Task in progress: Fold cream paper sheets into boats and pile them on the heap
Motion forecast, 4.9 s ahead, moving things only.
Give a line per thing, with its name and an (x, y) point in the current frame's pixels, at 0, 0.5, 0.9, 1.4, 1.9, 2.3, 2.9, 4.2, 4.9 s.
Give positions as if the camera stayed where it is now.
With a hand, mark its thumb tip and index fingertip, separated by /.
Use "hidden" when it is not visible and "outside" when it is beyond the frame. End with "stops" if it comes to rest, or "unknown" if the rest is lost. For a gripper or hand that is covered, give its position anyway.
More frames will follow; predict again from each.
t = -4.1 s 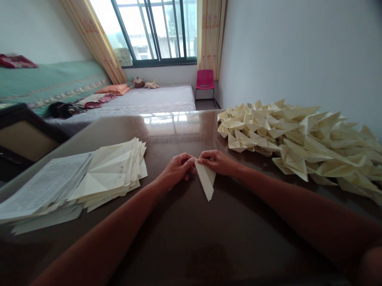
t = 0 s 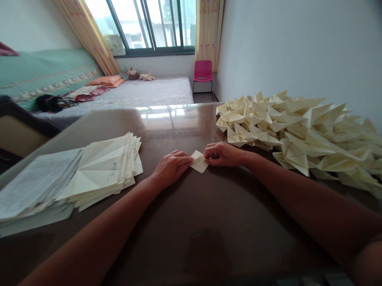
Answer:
left hand: (192, 164)/(196, 163) (190, 157)/(192, 152) (190, 158)/(194, 152) (192, 161)/(200, 156) (188, 168)/(197, 159) (186, 169)/(195, 163) (193, 167)/(196, 165) (193, 168)/(195, 168) (190, 159)/(192, 151)
right hand: (210, 163)/(208, 163) (202, 154)/(204, 153) (202, 153)/(203, 154) (201, 154)/(201, 153) (211, 164)/(207, 165) (210, 168)/(206, 169) (203, 163)/(202, 156) (206, 164)/(201, 162) (202, 155)/(201, 152)

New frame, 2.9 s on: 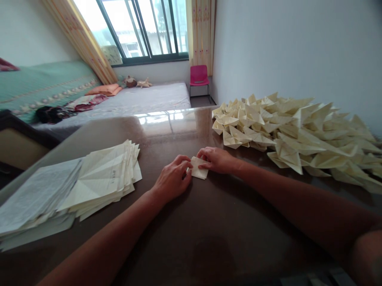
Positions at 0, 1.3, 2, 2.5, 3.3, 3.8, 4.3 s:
cream folded paper boat: (199, 168) (196, 164) (194, 161) (193, 161) (192, 161) (196, 161) (192, 162)
left hand: (190, 171)/(194, 168) (191, 172)/(193, 172) (188, 163)/(189, 155) (190, 164)/(191, 165) (190, 172)/(194, 163) (189, 167)/(193, 159) (191, 171)/(188, 165)
right hand: (200, 166)/(199, 160) (203, 167)/(199, 166) (199, 159)/(198, 155) (198, 160)/(198, 162) (203, 169)/(198, 167) (198, 166)/(194, 159) (196, 163)/(191, 158)

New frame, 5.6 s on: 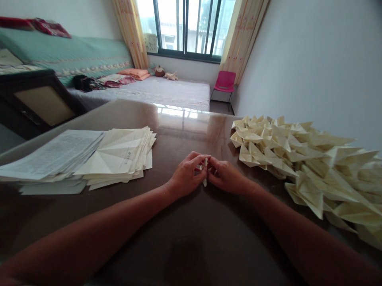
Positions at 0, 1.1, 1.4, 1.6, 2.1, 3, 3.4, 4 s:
cream folded paper boat: (205, 171) (204, 170) (204, 170) (204, 170) (204, 169) (204, 168) (206, 168) (198, 157)
left hand: (207, 169)/(213, 158) (198, 168)/(200, 168) (198, 169)/(196, 171) (200, 175)/(205, 173) (199, 181)/(205, 177) (199, 180)/(200, 179) (203, 177)/(203, 177) (199, 159)/(196, 157)
right hand: (209, 174)/(204, 166) (211, 170)/(209, 167) (213, 174)/(207, 173) (214, 176)/(206, 174) (216, 180)/(203, 174) (209, 181)/(205, 182) (207, 172)/(207, 167) (200, 154)/(202, 158)

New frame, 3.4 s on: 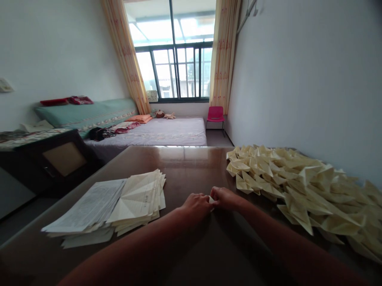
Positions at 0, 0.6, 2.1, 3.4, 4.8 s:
cream folded paper boat: (211, 200) (203, 191) (204, 191) (206, 189) (203, 183)
left hand: (210, 209)/(210, 209) (204, 193)/(202, 191) (204, 187)/(207, 188) (202, 186)/(199, 188) (196, 181)/(197, 181)
right hand: (213, 203)/(212, 199) (205, 189)/(207, 191) (207, 187)/(205, 192) (209, 184)/(208, 190) (211, 181)/(211, 182)

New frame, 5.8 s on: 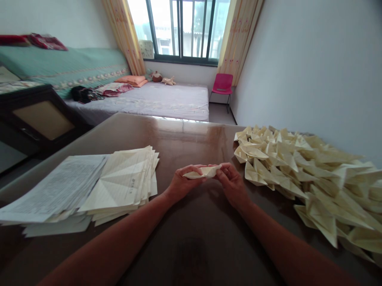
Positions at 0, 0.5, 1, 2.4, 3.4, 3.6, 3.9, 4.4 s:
left hand: (207, 181)/(203, 176) (204, 175)/(198, 179) (205, 178)/(198, 178) (208, 182)/(206, 183) (202, 174)/(199, 178) (200, 176)/(199, 169) (198, 179)/(198, 168) (194, 174)/(197, 177)
right hand: (219, 171)/(220, 170) (214, 175)/(214, 165) (211, 176)/(209, 177) (209, 180)/(208, 176) (215, 173)/(213, 175) (214, 173)/(211, 171) (216, 171)/(217, 167) (221, 167)/(220, 167)

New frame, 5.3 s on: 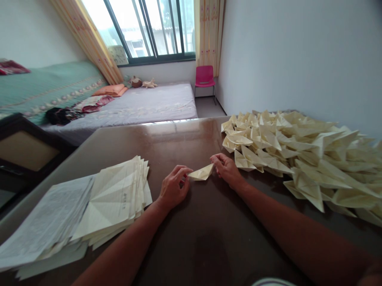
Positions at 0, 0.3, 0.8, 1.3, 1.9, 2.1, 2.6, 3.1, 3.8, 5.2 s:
cream folded paper boat: (201, 173) (205, 173) (202, 169) (361, 143) (359, 147) hidden hidden hidden hidden hidden
creased cream paper sheet: (110, 196) (110, 196) (110, 196) (110, 196) (110, 196) (110, 196) (110, 207) (94, 219) (195, 200) (193, 181)
left hand: (189, 179)/(193, 173) (194, 182)/(196, 178) (184, 172)/(187, 160) (189, 174)/(192, 169) (191, 178)/(194, 177) (176, 178)/(182, 173) (115, 236)/(125, 193) (106, 224)/(114, 211) (206, 226)/(209, 211) (184, 186)/(188, 180)
right hand: (212, 158)/(211, 161) (211, 160)/(209, 162) (211, 161)/(213, 164) outside outside (301, 165)/(290, 162) (217, 229)/(214, 230) (216, 233)/(214, 234) (213, 207)/(203, 207) (206, 178)/(203, 174)

